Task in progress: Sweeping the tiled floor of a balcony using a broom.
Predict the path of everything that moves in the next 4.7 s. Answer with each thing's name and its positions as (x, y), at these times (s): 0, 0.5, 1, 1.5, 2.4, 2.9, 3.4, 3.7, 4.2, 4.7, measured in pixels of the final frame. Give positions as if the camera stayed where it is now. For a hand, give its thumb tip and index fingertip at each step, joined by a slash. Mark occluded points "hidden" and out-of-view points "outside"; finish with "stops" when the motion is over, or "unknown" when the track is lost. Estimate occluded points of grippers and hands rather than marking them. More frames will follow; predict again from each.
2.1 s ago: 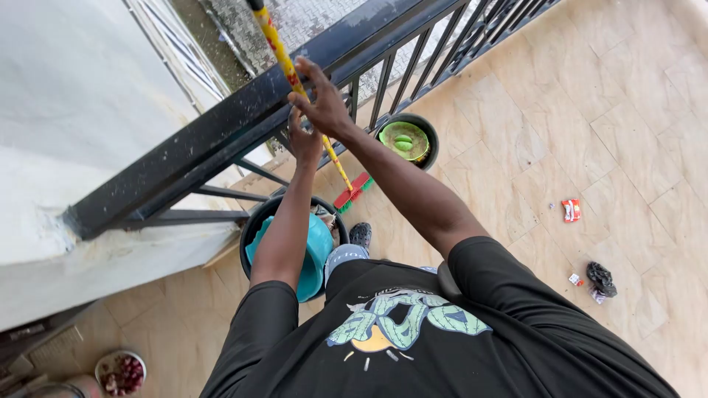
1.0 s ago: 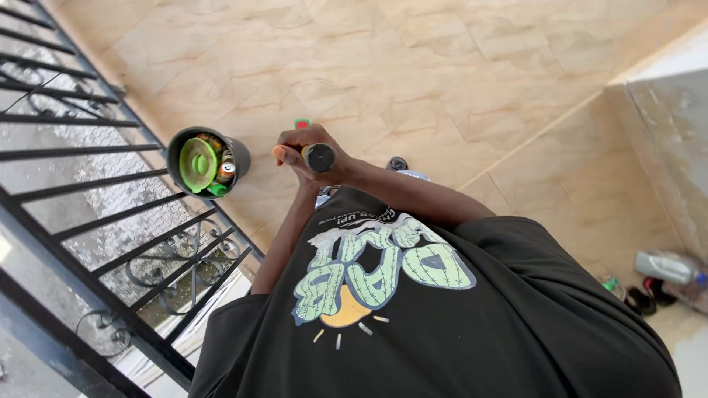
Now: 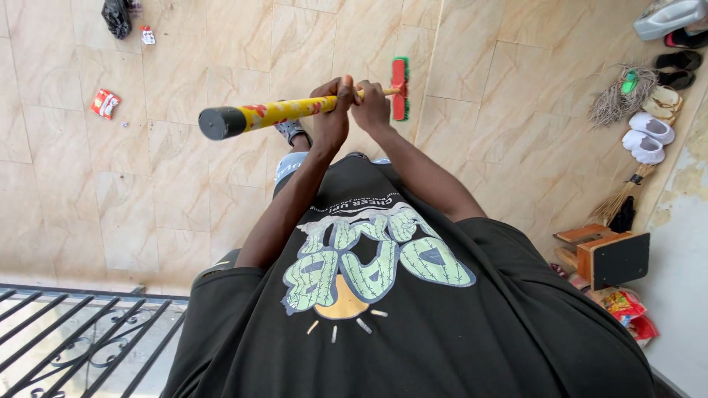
broom with yellow handle and red-green head: (360, 95) (335, 58) (338, 2) outside outside outside outside outside outside outside
left hand: (348, 77)/(355, 101) (293, 28)/(293, 57) outside outside outside outside outside outside outside outside
right hand: (349, 98)/(356, 86) (344, 66)/(355, 63) (346, 32)/(357, 26) outside outside outside outside outside outside outside

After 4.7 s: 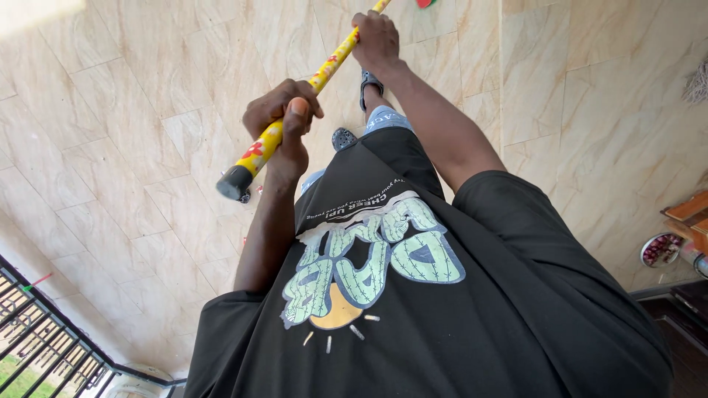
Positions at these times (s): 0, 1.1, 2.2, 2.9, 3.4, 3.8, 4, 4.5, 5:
broom with yellow handle and red-green head: (347, 44) outside outside outside outside outside outside outside outside
left hand: (298, 99)/(301, 129) outside outside unknown
right hand: (358, 36)/(356, 26) outside outside outside outside outside outside outside outside

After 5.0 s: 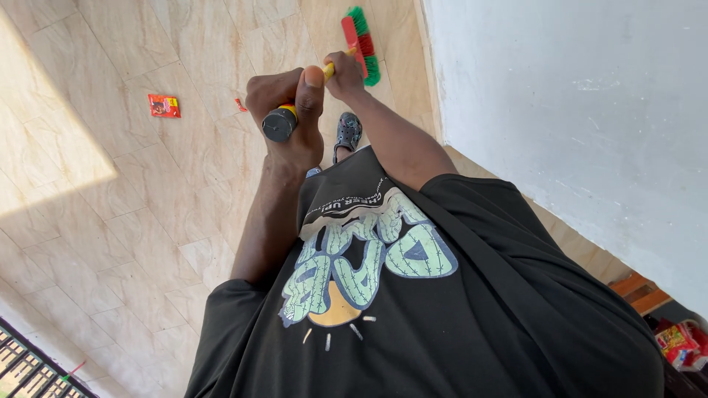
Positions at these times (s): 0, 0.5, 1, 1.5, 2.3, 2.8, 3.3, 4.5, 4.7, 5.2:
broom with yellow handle and red-green head: (330, 70) (284, 94) (361, 42) outside outside outside outside outside outside outside
left hand: (317, 72)/(306, 113) (254, 140)/(251, 171) (311, 18)/(306, 66) outside outside outside outside outside outside unknown
right hand: (324, 68)/(327, 63) (284, 92)/(286, 84) (366, 51)/(372, 45) outside outside outside outside outside outside outside

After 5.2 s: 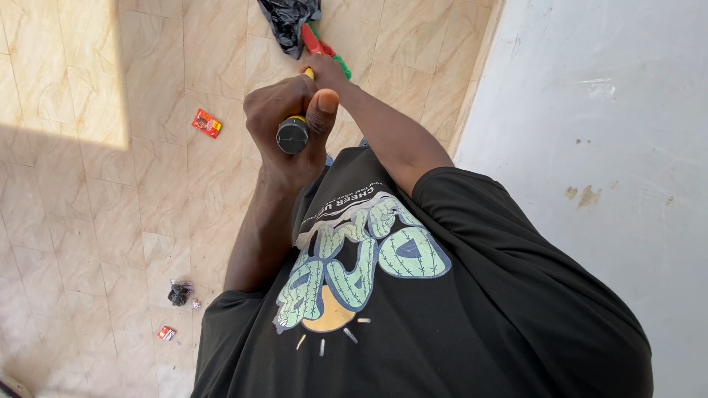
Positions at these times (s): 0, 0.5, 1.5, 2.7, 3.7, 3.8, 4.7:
broom with yellow handle and red-green head: (309, 73) (403, 76) outside outside outside outside outside
large black plastic bag: (288, 19) outside stops
left hand: (328, 93)/(305, 124) (384, 73)/(340, 104) outside outside outside outside outside
right hand: (297, 84)/(302, 73) (397, 79)/(401, 72) outside outside outside outside outside

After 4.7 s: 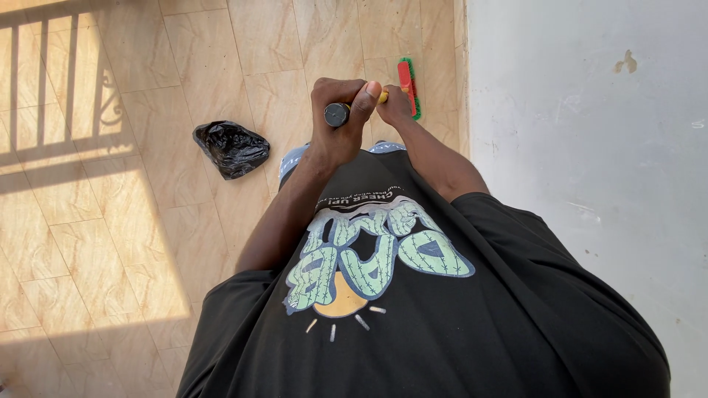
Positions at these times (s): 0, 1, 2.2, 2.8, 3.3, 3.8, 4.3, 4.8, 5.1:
broom with yellow handle and red-green head: (384, 96) (324, 83) (422, 10) outside outside outside outside outside (263, 1)
left hand: (374, 81)/(363, 114) (283, 65)/(264, 104) outside outside outside outside outside outside outside
right hand: (375, 98)/(380, 97) (329, 94)/(336, 81) (415, 31)/(420, 37) (364, 25)/(374, 28) (349, 40)/(359, 41) (321, 34)/(331, 33) outside/(223, 14) (296, 14)/(310, 3) (289, 36)/(300, 22)

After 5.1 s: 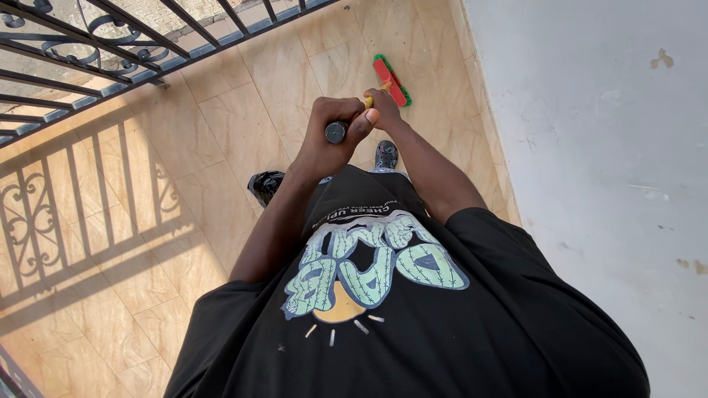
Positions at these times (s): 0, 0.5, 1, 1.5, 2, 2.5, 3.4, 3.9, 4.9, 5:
broom with yellow handle and red-green head: (368, 102) (343, 79) (395, 28) outside outside outside outside outside outside outside
left hand: (375, 111)/(347, 133) (335, 86)/(307, 122) (412, 19)/(372, 47) outside outside outside outside outside outside outside
right hand: (360, 109)/(366, 94) (322, 110)/(332, 106) (386, 41)/(395, 35) outside outside outside outside outside outside outside

